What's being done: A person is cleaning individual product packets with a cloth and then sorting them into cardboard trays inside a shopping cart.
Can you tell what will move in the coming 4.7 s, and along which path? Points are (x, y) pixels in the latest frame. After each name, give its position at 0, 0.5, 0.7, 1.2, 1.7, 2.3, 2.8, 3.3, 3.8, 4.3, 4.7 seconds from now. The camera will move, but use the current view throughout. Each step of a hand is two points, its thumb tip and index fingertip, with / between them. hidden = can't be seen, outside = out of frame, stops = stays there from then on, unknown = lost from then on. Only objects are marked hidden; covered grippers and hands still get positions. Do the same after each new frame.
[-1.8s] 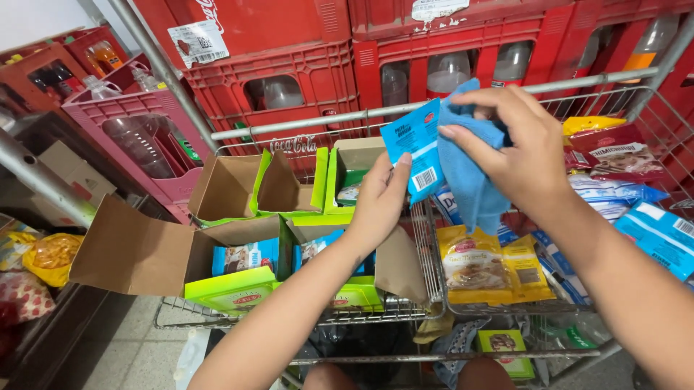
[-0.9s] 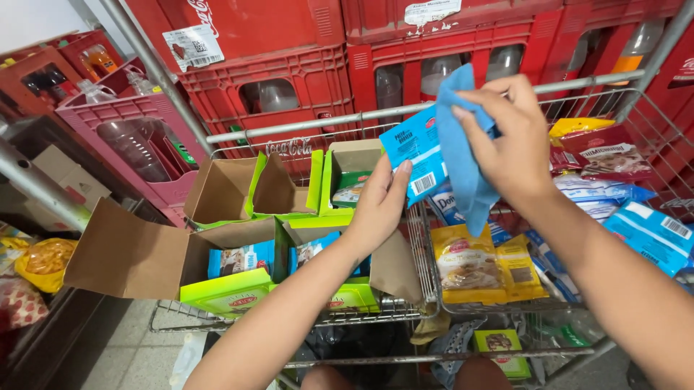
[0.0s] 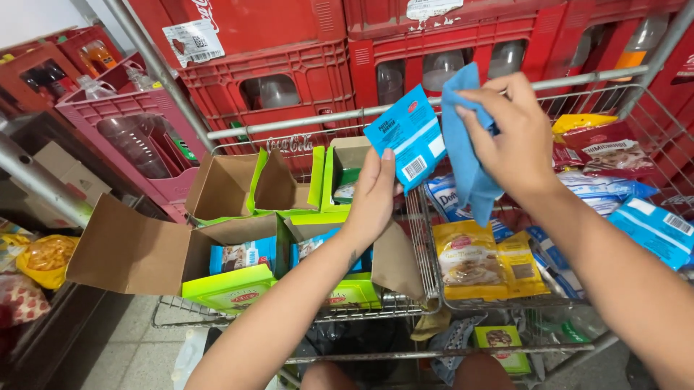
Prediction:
blue cleaning cloth: (468, 146) (437, 185) (460, 152) (423, 193) (457, 155) (421, 212) (438, 191) (457, 160) (438, 198) (445, 171) (452, 158)
light blue seasoning packet: (408, 139) (390, 129) (396, 132) (385, 124) (384, 129) (385, 125) (395, 127) (402, 134) (403, 126) (409, 159) (414, 159)
left hand: (393, 156)/(398, 136) (378, 154)/(384, 135) (375, 150)/(384, 133) (366, 153)/(373, 139) (361, 148)/(372, 133) (360, 149)/(361, 128) (382, 155)/(388, 137) (392, 155)/(399, 136) (396, 149)/(403, 134) (409, 164)/(414, 130) (408, 167)/(416, 137)
right hand: (464, 107)/(461, 95) (421, 156)/(411, 143) (453, 117)/(448, 104) (416, 169)/(401, 160) (453, 114)/(451, 102) (402, 193)/(389, 188) (418, 159)/(407, 147) (444, 119)/(436, 107) (412, 167)/(401, 157) (426, 145)/(415, 128) (439, 128)/(429, 114)

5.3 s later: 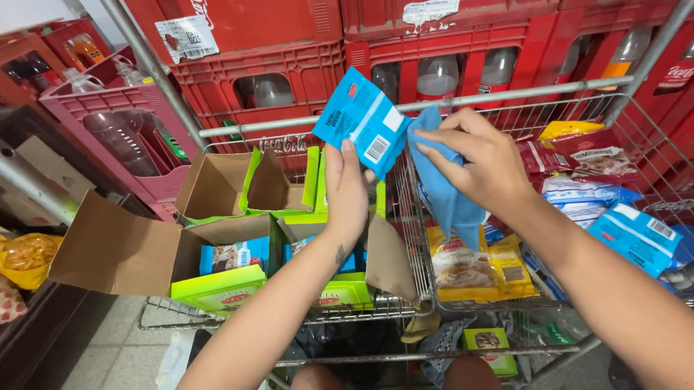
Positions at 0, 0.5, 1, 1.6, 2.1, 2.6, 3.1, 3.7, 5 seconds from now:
blue cleaning cloth: (445, 182) (442, 174) (443, 183) (439, 206) (433, 185) (445, 221) (460, 195) (460, 191) (454, 196)
light blue seasoning packet: (362, 122) (396, 142) (387, 134) (380, 128) (397, 153) (382, 133) (387, 140) (396, 151) (408, 178)
left hand: (350, 150)/(356, 133) (387, 161)/(398, 149) (376, 153)/(388, 142) (366, 155)/(376, 139) (399, 166)/(409, 151) (353, 150)/(371, 147) (357, 147)/(367, 133) (372, 149)/(381, 128) (395, 157)/(408, 139)
right hand: (425, 145)/(417, 132) (424, 142)/(418, 126) (422, 149)/(413, 137) (414, 178)/(408, 171) (420, 160)/(409, 144) (412, 203)/(408, 199) (428, 162)/(420, 155) stops

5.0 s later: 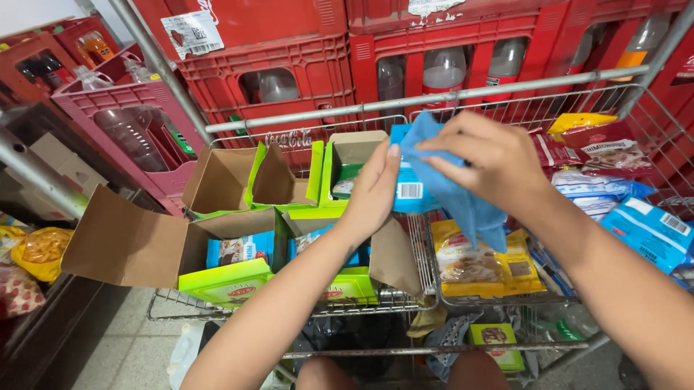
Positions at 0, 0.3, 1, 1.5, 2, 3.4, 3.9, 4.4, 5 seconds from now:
blue cleaning cloth: (458, 190) (452, 180) (456, 167) (461, 164) (439, 193) (435, 199) (465, 158) (441, 195) (466, 156)
light blue seasoning packet: (411, 171) (402, 154) (415, 168) (417, 162) (387, 122) (420, 127) (408, 136) (422, 128) (407, 131)
left hand: (398, 150)/(411, 131) (384, 140)/(397, 123) (408, 152)/(422, 142) (410, 156)/(421, 128) (369, 146)/(379, 130) (397, 144)/(419, 137) (384, 149)/(404, 137) (409, 147)/(420, 137) (382, 142)/(403, 142)
right hand: (429, 157)/(420, 146) (428, 151)/(420, 142) (440, 132)/(436, 117) (444, 125)/(440, 113) (417, 157)/(411, 147) (412, 161)/(410, 151) (461, 109)/(463, 97) (419, 157)/(415, 146) (460, 111)/(465, 96)

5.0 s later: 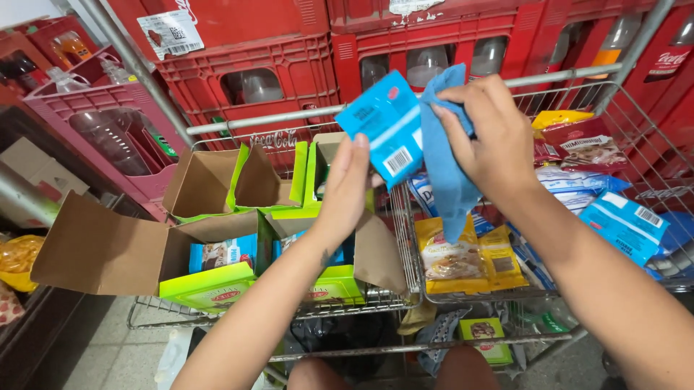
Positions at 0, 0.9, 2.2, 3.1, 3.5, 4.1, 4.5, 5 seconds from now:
blue cleaning cloth: (446, 154) (449, 153) (456, 181) (461, 171) (465, 166) (452, 182) (465, 183) (464, 183)
light blue seasoning packet: (387, 129) (411, 163) (408, 170) (400, 143) (343, 135) (227, 233) (239, 245) (251, 247)
left hand: (363, 141)/(385, 141) (400, 161)/(392, 183) (387, 147)/(396, 142) (388, 148)/(385, 148) (316, 147)/(312, 130) (179, 249)/(163, 241) (186, 264)/(193, 243) (205, 249)/(198, 240)
right hand: (439, 109)/(443, 94) (441, 103)/(447, 92) (422, 131)/(422, 126) (445, 110)/(441, 83) (457, 103)/(452, 83) (437, 115)/(435, 100) (437, 117)/(437, 115) (436, 121)/(437, 114)

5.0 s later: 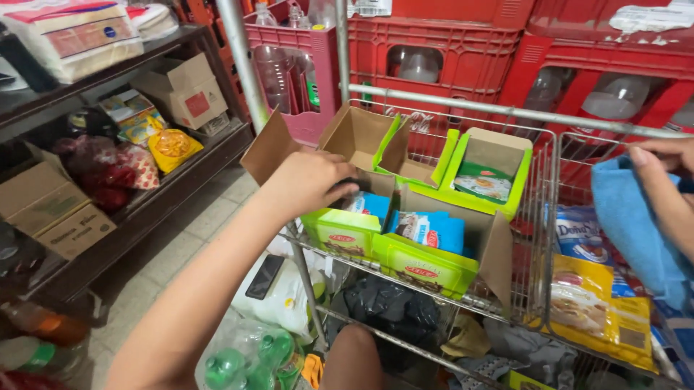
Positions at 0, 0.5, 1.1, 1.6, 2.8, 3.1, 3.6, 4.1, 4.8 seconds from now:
blue cleaning cloth: (638, 230) (644, 226) (680, 233) (684, 223) outside outside outside outside (597, 139)
light blue seasoning packet: (367, 206) (340, 201) stops
light blue seasoning packet: outside outside outside outside outside outside outside (643, 208) (562, 193)
left hand: (355, 188)/(350, 179) (513, 191)/(493, 191) (652, 205)/(647, 193) (627, 218)/(610, 212) (629, 235)/(626, 229) (628, 234)/(626, 228) (659, 256)/(677, 218) (615, 183)/(578, 208) (557, 156)/(572, 129)
right hand: (638, 153)/(637, 148) (641, 155)/(644, 154) (656, 154)/(654, 139) (670, 148)/(671, 136) outside outside outside outside (587, 147)/(601, 119)

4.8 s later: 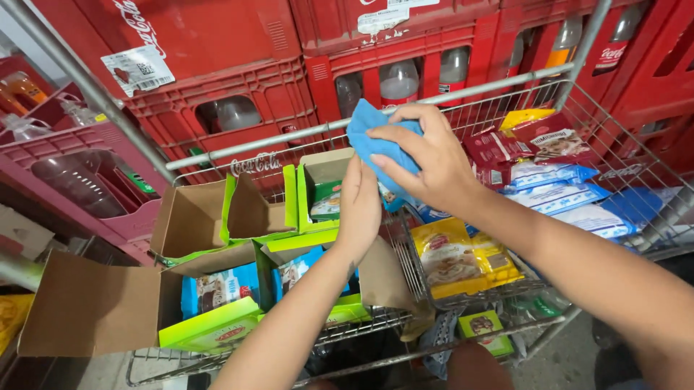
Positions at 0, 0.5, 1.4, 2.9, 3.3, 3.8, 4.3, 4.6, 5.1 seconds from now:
blue cleaning cloth: (380, 146) (432, 125) (400, 157) (416, 157) (391, 203) (416, 160) (393, 201) (421, 155) (414, 170)
light blue seasoning packet: (388, 193) (384, 150) (360, 146) (349, 141) (344, 138) (359, 142) (365, 134) (375, 147) (378, 152)
left hand: (369, 163)/(369, 135) (354, 154)/(363, 134) (335, 162)/(348, 150) (321, 152)/(326, 136) (320, 157)/(323, 144) (330, 156)/(345, 146) (339, 151)/(354, 142) (349, 155)/(363, 139) (364, 155)/(364, 140)
right hand: (377, 156)/(373, 130) (427, 96)/(428, 84) (395, 148)/(391, 137) (407, 127)/(408, 108) (371, 186)/(365, 173) (404, 129)/(405, 117) (373, 191)/(366, 179) (410, 124)/(412, 111) (401, 139)/(400, 127)

